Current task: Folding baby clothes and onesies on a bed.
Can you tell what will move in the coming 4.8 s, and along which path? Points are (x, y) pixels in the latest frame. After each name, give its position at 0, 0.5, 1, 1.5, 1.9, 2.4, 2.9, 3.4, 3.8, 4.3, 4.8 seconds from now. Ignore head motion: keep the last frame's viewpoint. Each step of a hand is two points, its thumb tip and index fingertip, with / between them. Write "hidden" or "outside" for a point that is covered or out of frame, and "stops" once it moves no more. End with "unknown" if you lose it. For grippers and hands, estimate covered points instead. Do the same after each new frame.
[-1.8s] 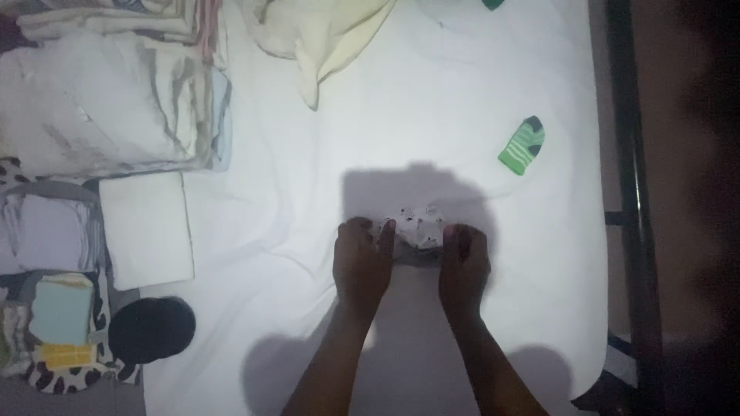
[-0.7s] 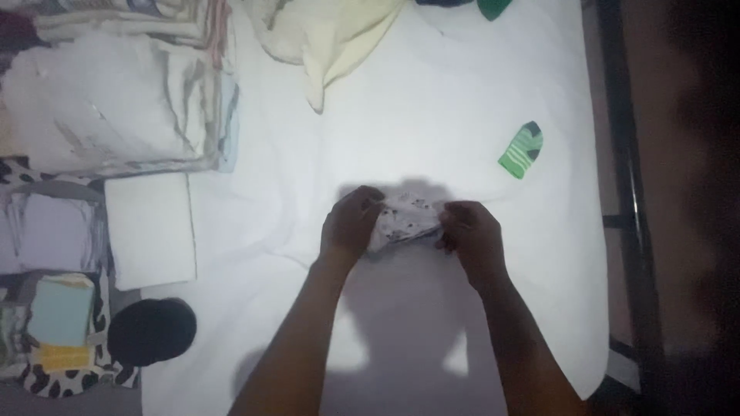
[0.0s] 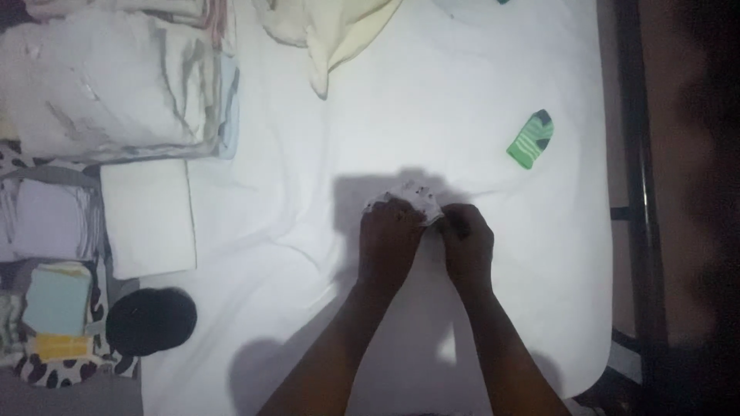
white patterned baby hat with gray brim: (413, 201) (415, 211) (416, 211) (413, 212) (416, 216) (421, 235) (422, 200) (411, 190) (409, 201) (415, 197) (409, 191)
left hand: (420, 228)/(416, 222) (402, 220)/(396, 215) (401, 236)/(402, 216) (399, 235)/(398, 219) (381, 252)/(377, 229) (395, 241)/(373, 235) (376, 180)/(367, 176) (401, 190)/(395, 194) (397, 185)/(401, 187) (398, 192)/(404, 191) (367, 171)/(385, 178)
right hand: (442, 220)/(446, 210) (444, 225)/(446, 217) (444, 226)/(441, 222) (424, 230)/(435, 217) (462, 228)/(468, 221) (454, 225)/(467, 216) (447, 216)/(460, 214) (425, 174)/(434, 176) (431, 175)/(419, 190) (435, 176)/(430, 173) (451, 161)/(440, 163)

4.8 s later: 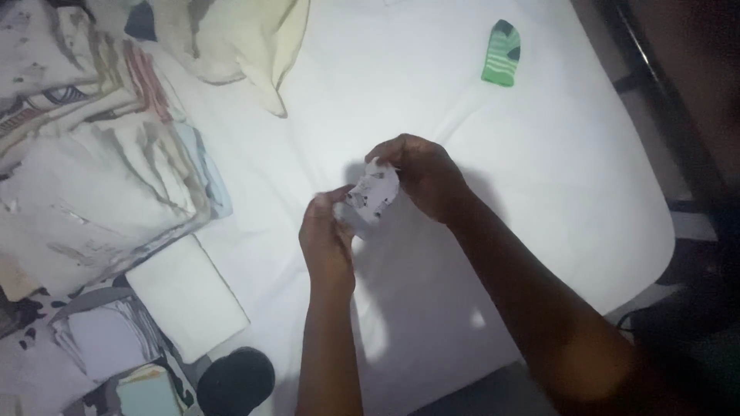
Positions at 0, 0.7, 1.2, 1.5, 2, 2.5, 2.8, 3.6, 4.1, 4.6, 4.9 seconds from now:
white patterned baby hat with gray brim: (369, 198) (347, 203) (224, 284) (74, 358) outside outside outside outside outside hidden hidden
left hand: (322, 199)/(344, 195) (327, 206)/(349, 205) (185, 301)/(233, 291) (22, 398)/(63, 375) outside outside outside outside outside (138, 338)/(136, 326) (357, 181)/(366, 170)
right hand: (392, 152)/(383, 159) (361, 170)/(367, 174) (226, 235)/(240, 239) (60, 313)/(93, 305) outside outside outside outside outside (208, 278)/(205, 269) (457, 126)/(447, 126)

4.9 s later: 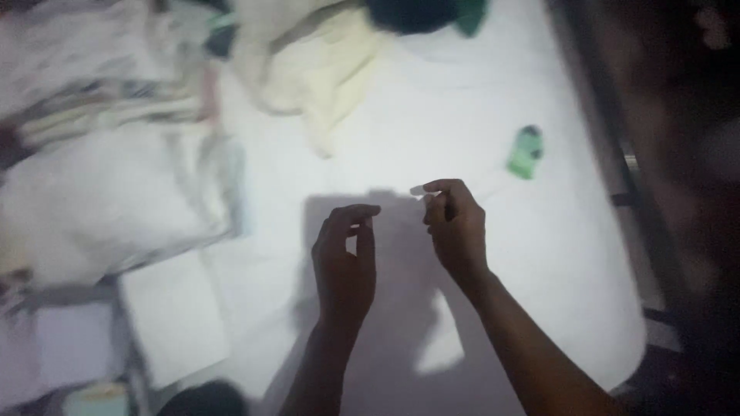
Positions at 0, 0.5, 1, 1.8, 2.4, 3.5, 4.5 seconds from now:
green long-sleeved onesie: (471, 15) (471, 15) (464, 3) (458, 144) (437, 262) (533, 342) (384, 292)
left hand: (367, 218)/(374, 212) (445, 168)/(441, 167) (451, 176)/(447, 177) (448, 166)/(424, 162) (401, 280)/(393, 275) (284, 343)/(296, 414) (359, 241)/(334, 237)
right hand: (435, 194)/(428, 193) (497, 112)/(483, 112) (453, 6)/(447, 17) (451, 234)/(448, 243) (467, 234)/(463, 227) (656, 266)/(634, 269) (398, 217)/(413, 205)

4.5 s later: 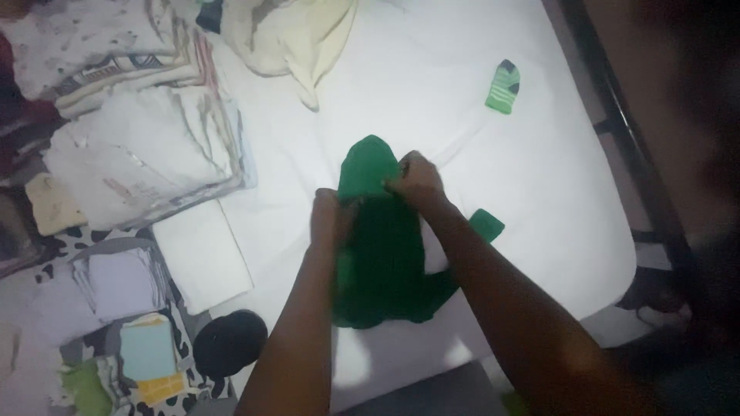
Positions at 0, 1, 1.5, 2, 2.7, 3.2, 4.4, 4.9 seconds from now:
green long-sleeved onesie: (379, 240) (363, 178) (370, 179) (369, 197) hidden hidden hidden hidden
left hand: (357, 198)/(336, 197) (332, 249)/(336, 235) (371, 256)/(377, 256) (369, 259)/(371, 258) unknown
right hand: (389, 174)/(402, 163) (415, 235)/(408, 238) (392, 253)/(390, 237) (389, 276)/(383, 254) unknown

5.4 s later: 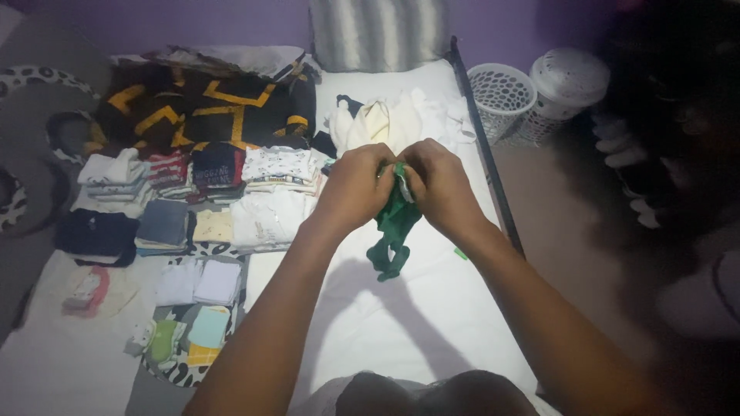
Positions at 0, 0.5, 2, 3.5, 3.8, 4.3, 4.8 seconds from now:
green long-sleeved onesie: (395, 220) (388, 209) (377, 210) (372, 223) (374, 228) (375, 238) (376, 235)
left hand: (391, 170)/(391, 167) (379, 156)/(385, 159) (369, 170)/(369, 167) (361, 172)/(367, 176) (357, 179)/(365, 181) (364, 189)/(365, 192) (359, 187)/(366, 190)
right hand: (404, 169)/(403, 164) (397, 159)/(396, 149) (384, 181)/(383, 174) (388, 183)/(371, 170) (379, 199)/(375, 189) (381, 208)/(370, 197) (387, 224)/(387, 201)

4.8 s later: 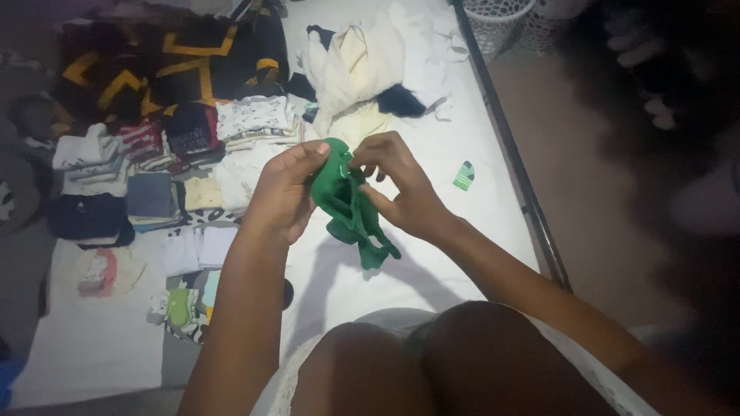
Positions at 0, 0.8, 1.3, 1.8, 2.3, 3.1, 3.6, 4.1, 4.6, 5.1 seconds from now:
green long-sleeved onesie: (348, 202) (349, 222) (355, 224) (352, 229) (352, 231) (354, 245) (361, 209) (349, 203) (339, 209) (329, 207)
left hand: (323, 150)/(333, 151) (330, 166)/(333, 169) (335, 187)/(340, 179) (331, 187)/(330, 180) (332, 200)/(334, 195) (333, 206)/(336, 202) (356, 220)/(350, 205) (308, 177)/(321, 185) (312, 180)/(307, 165) (318, 197)/(309, 188)
right hand: (358, 189)/(353, 164) (358, 199)/(352, 192) (353, 189)/(349, 180) (351, 193)/(346, 189) (350, 199)/(350, 190) (352, 201)/(347, 200) (356, 180)/(367, 173) (373, 173)/(400, 162) (386, 204)/(376, 187) (391, 170)/(409, 159)

